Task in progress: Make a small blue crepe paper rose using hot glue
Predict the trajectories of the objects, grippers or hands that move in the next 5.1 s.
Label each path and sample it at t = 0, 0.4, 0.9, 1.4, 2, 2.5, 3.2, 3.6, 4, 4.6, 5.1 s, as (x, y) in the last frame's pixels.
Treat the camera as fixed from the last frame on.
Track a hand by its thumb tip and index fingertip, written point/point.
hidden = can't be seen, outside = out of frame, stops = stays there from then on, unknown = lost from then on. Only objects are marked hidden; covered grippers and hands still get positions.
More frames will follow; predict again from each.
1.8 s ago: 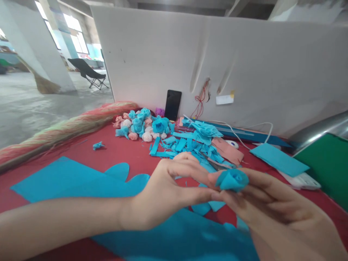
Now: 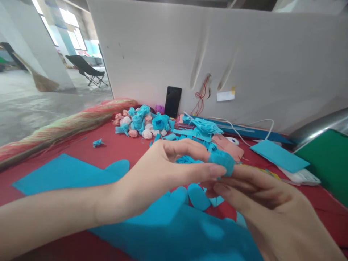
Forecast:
small blue crepe paper rose: (222, 163) (231, 160) (227, 161) (224, 162) (229, 163) (230, 165) (230, 172) (231, 174) (232, 175) (228, 177) (227, 179)
left hand: (221, 169)/(222, 174) (210, 149)/(224, 149) (224, 175)/(227, 174) (220, 176)/(223, 176) (224, 177)/(228, 192) (223, 178)/(229, 195) (220, 181)/(215, 203) (220, 181)/(217, 203) (219, 184)/(218, 205) (219, 187)/(216, 199) (220, 190)/(219, 193)
right hand: (213, 188)/(214, 171) (223, 188)/(220, 172) (223, 184)/(223, 176) (218, 184)/(217, 173) (215, 185)/(222, 169) (215, 190)/(226, 168) (209, 189)/(221, 172) (207, 190)/(221, 174) (205, 193)/(216, 172) (209, 192)/(213, 172) (212, 208)/(217, 183)

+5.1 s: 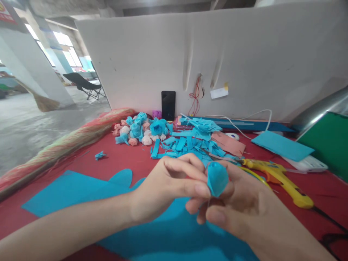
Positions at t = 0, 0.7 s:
left hand: (212, 191)/(210, 195) (216, 201)/(213, 202)

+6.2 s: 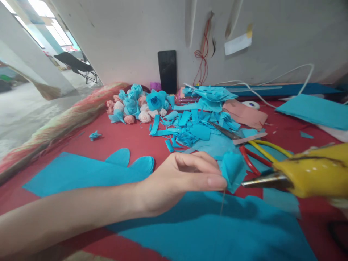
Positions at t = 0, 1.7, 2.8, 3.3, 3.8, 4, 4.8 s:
small blue crepe paper rose: (233, 170) (230, 156) (245, 155) (244, 155) (244, 158) (239, 154) (237, 152)
left hand: (229, 183)/(226, 191) (226, 167)/(226, 177) (236, 167)/(220, 194) (233, 169)/(225, 192) (234, 174)/(225, 195) (231, 167)/(223, 187) (230, 162)/(221, 185)

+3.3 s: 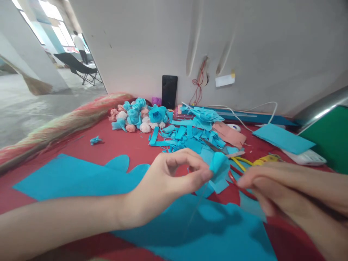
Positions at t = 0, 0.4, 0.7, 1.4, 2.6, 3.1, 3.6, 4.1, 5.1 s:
small blue crepe paper rose: (219, 165) (219, 167) (217, 165) (217, 164) (257, 153) (253, 151) (250, 158) (238, 158) (230, 165)
left hand: (213, 173)/(208, 187) (214, 177)/(208, 189) (212, 173)/(207, 184) (212, 169)/(207, 184) (250, 165)/(249, 176) (255, 169)/(250, 175) (266, 176)/(243, 185) (265, 183)/(239, 176) (251, 187)/(243, 176)

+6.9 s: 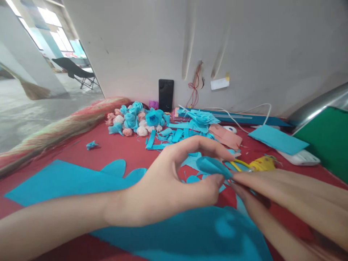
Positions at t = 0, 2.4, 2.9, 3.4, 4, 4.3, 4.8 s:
small blue crepe paper rose: (213, 168) (204, 168) (203, 168) (216, 163) (234, 157) (238, 187) (237, 198)
left hand: (222, 179)/(231, 164) (216, 188)/(236, 164) (212, 187)/(233, 164) (214, 156)/(224, 137) (217, 173)/(228, 162) (231, 195)/(240, 181) (247, 209)/(248, 191)

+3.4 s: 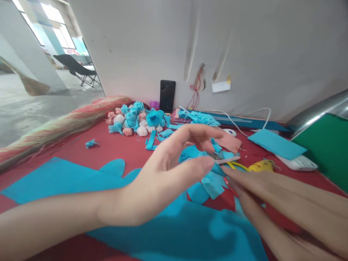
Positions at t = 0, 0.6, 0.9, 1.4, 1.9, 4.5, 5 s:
small blue crepe paper rose: (218, 167) (236, 161) (239, 191) (238, 202) (236, 195) (214, 171) (209, 168)
left hand: (216, 159)/(227, 141) (218, 176)/(230, 166) (232, 198)/(242, 185) (248, 214)/(249, 196) (243, 210)/(243, 175) (223, 178)/(227, 177) (210, 179)/(219, 175)

